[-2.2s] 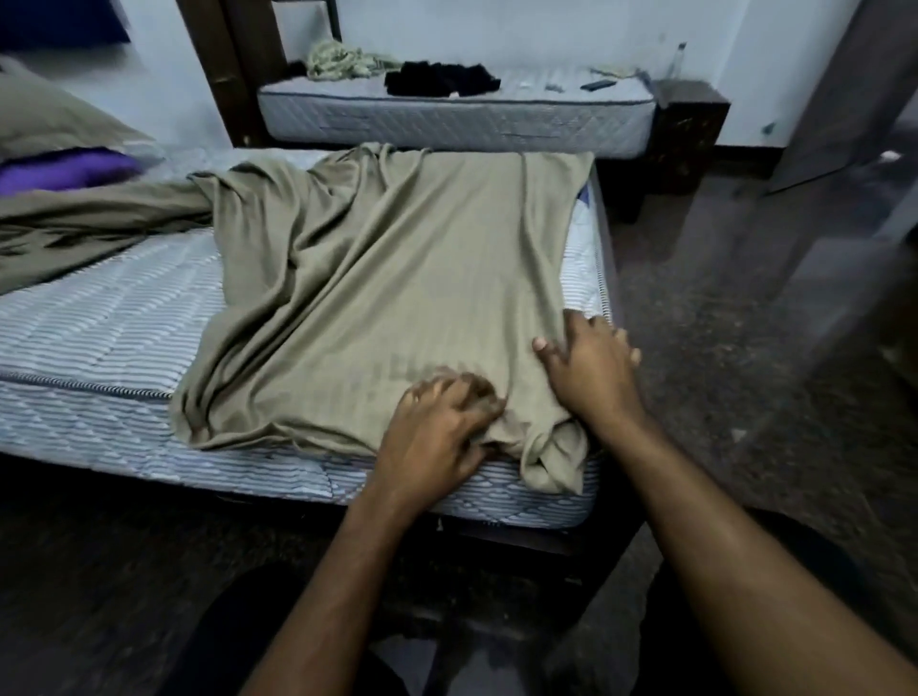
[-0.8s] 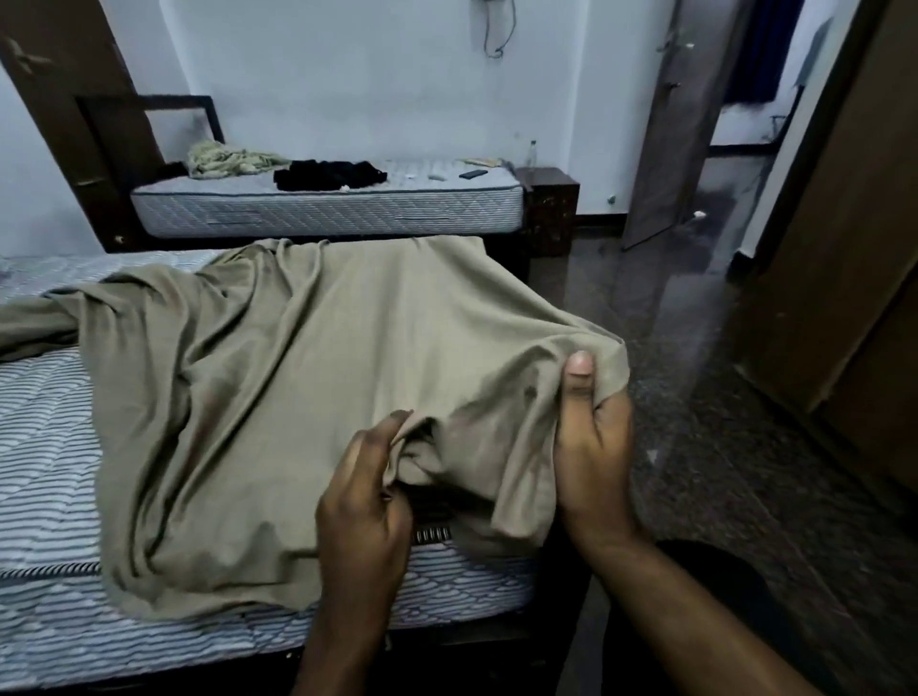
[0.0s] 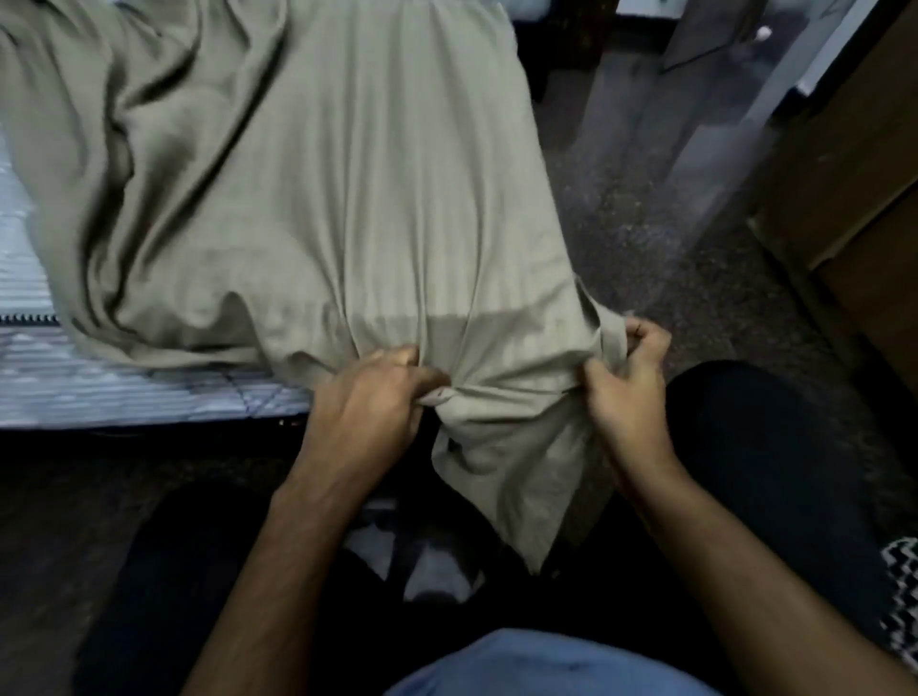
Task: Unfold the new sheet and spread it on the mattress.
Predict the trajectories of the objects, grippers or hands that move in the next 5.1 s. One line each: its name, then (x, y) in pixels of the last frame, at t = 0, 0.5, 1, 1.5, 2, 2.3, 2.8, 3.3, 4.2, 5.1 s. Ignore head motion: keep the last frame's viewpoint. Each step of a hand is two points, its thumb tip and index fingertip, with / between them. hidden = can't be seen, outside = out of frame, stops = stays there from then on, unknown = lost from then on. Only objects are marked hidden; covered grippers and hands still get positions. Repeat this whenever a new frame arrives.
khaki bed sheet: (330, 208) (361, 269) (350, 270) (359, 295) (387, 291) (374, 296) (346, 266) (273, 295) (298, 301) (310, 293)
left hand: (428, 400)/(442, 393) (432, 485)/(423, 472) (353, 363)/(351, 361) (270, 428)/(277, 403) (221, 466)/(235, 443) (164, 442)/(211, 404) (42, 362)/(90, 333) (26, 497)/(43, 493) outside (362, 449)/(357, 415)
right hand: (590, 361)/(614, 326) (439, 454)/(435, 428) (420, 434)/(430, 390) (430, 474)/(418, 476) (386, 470)/(353, 423) (393, 480)/(374, 477) (407, 480)/(372, 472) (392, 470)/(370, 466) (350, 496)/(335, 492) (394, 498)/(383, 477)

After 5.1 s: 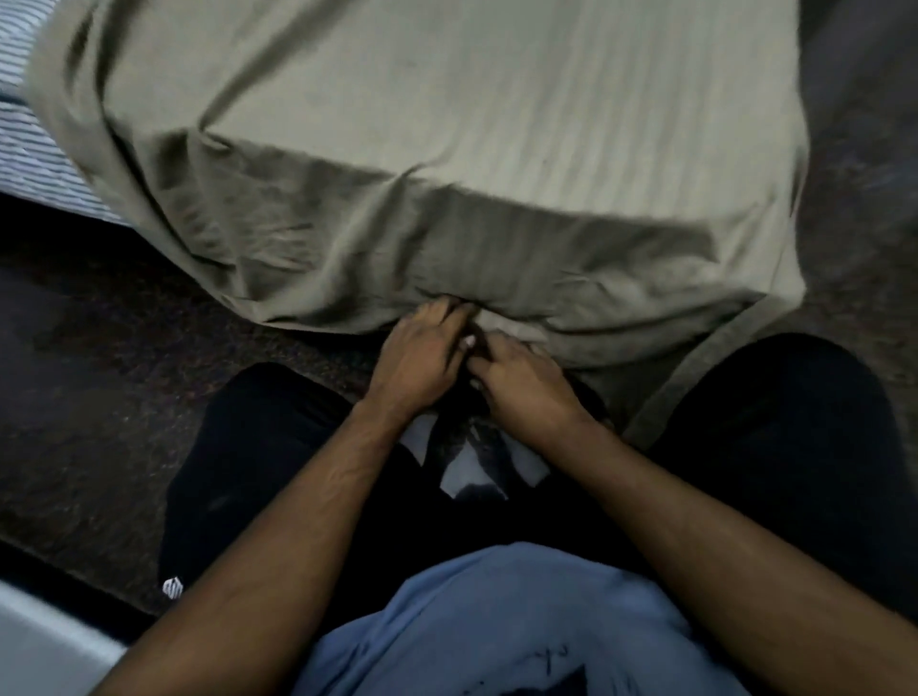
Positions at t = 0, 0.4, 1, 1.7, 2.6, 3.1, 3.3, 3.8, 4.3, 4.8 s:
khaki bed sheet: (452, 158) (446, 163) (444, 154) (434, 144) (468, 162) (464, 154) (476, 141) (469, 127) (477, 35) (477, 35)
left hand: (466, 338)/(468, 304) (472, 317)/(457, 314) (519, 313)/(492, 330) (514, 326)/(493, 341) (398, 305)/(392, 300) (354, 300)/(346, 293) (353, 265)/(338, 274) (287, 261)/(288, 258) (328, 115)/(328, 106) (456, 65)/(428, 29)
right hand: (485, 394)/(479, 372) (533, 376)/(561, 339) (547, 347)/(545, 316) (574, 335)/(573, 360) (446, 342)/(430, 293) (377, 298)/(405, 281) (407, 334)/(413, 286) (331, 256)/(335, 255) (369, 85)/(397, 78) (496, 27)/outside

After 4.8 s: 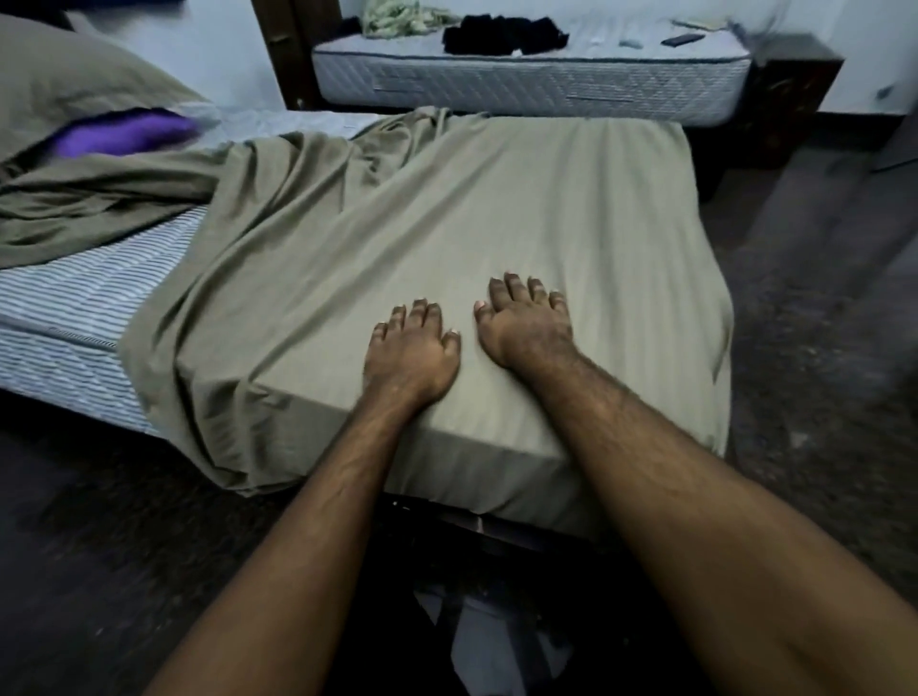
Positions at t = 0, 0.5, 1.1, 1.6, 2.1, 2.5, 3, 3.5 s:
khaki bed sheet: (445, 273) (445, 273) (445, 273) (445, 273) (445, 273) (445, 273) (424, 292) (348, 181)
left hand: (452, 329)/(431, 300) (366, 313)/(358, 297) (238, 170)/(241, 212) outside outside outside (128, 134)/(146, 148) (41, 12)/(95, 32)
right hand: (482, 301)/(498, 277) (424, 297)/(455, 269) (314, 93)/(355, 98) outside outside outside/(148, 22) (226, 160)/(293, 179) outside

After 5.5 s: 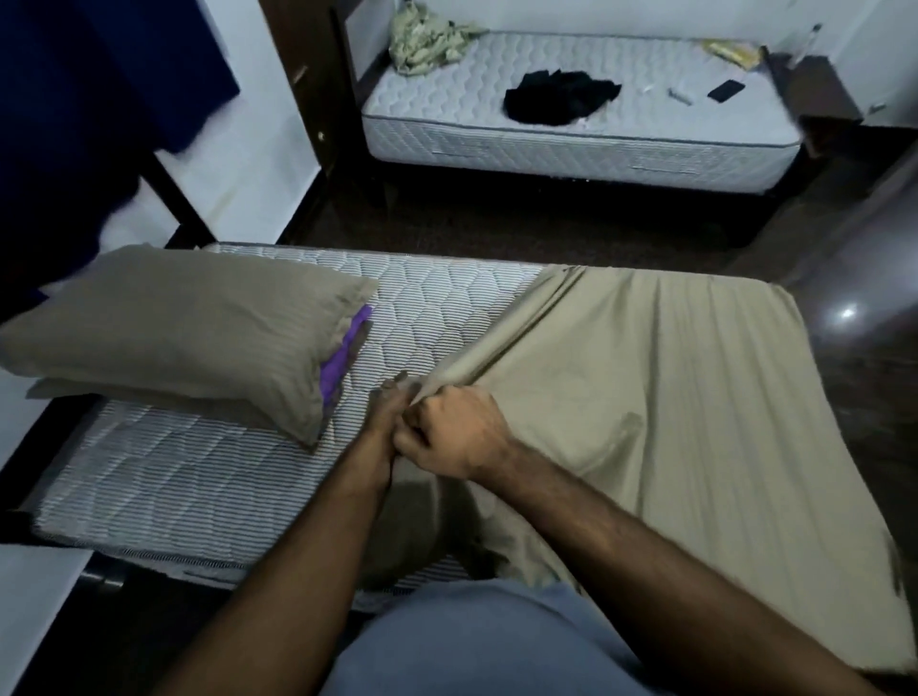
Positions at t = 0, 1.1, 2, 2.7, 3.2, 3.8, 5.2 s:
khaki bed sheet: (645, 431) (670, 433) (630, 422) (582, 404) (622, 404) (556, 412) (502, 416)
left hand: (409, 390)/(423, 396) (445, 387)/(484, 436) (399, 354)/(417, 348) (406, 394)/(423, 426) (370, 387)/(387, 385) (257, 344)/(290, 349) (261, 358)/(269, 345)
right hand: (396, 427)/(428, 427) (518, 344)/(525, 369) (452, 356)/(454, 311) (407, 320)/(394, 321) (485, 284)/(477, 284) (363, 458)/(335, 430) (323, 234)/(315, 225)

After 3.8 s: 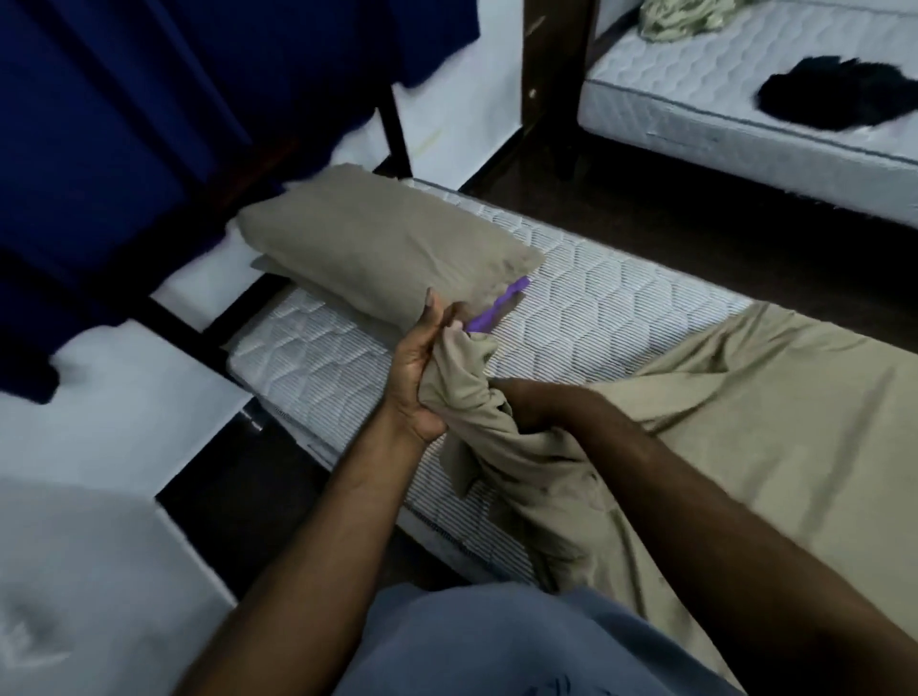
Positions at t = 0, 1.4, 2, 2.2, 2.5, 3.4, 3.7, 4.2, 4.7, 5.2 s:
khaki bed sheet: (703, 466) (638, 459) (570, 438) (575, 443) (577, 446) (572, 435) (546, 426) (500, 362) (386, 329) (416, 354)
left hand: (454, 295)/(481, 309) (444, 305)/(451, 295) (472, 323)/(454, 307) (463, 409)/(453, 375) (429, 278)/(422, 269) (372, 220)/(379, 232) (419, 241)/(432, 227) (349, 315)/(352, 316) (122, 215)/(60, 177) (250, 285)/(149, 239)
right hand: (491, 429)/(473, 392) (549, 204)/(549, 194) (530, 216)/(512, 195) (519, 193)/(499, 174) (415, 327)/(423, 244) (453, 257)/(479, 181) (434, 249)/(417, 232) (483, 66)/(469, 53) (410, 149)/(401, 164) (419, 187)/(399, 201)

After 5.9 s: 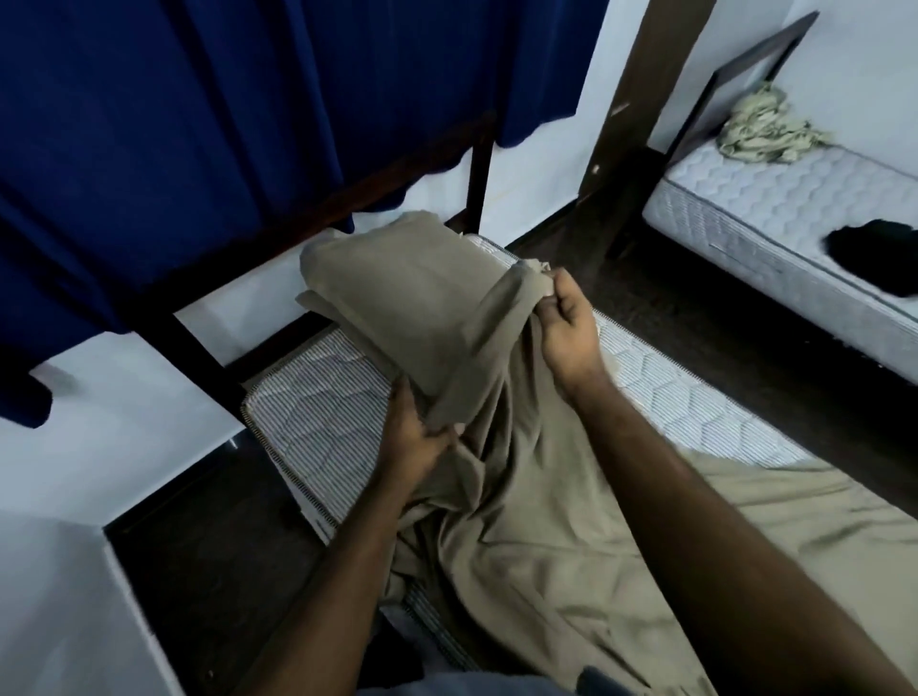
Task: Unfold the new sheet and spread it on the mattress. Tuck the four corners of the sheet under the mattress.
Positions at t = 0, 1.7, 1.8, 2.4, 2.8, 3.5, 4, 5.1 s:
khaki bed sheet: (581, 517) (604, 483) stops
purple pillow in khaki pillowcase: (404, 287) (404, 287) (404, 287) (450, 275) (474, 301) (473, 329) (472, 348) outside
left hand: (470, 421)/(401, 371) (418, 372)/(411, 378) (417, 365)/(414, 375) (487, 359)/(445, 317) (455, 355)/(444, 313) (464, 393)/(420, 385) (495, 468)/(466, 483) unknown
right hand: (540, 294)/(530, 299) (435, 363)/(433, 359) (457, 350)/(463, 341) (529, 420)/(527, 433) (502, 382)/(515, 392) (489, 412)/(490, 435) (506, 436)/(511, 441) (778, 387)/(799, 415)

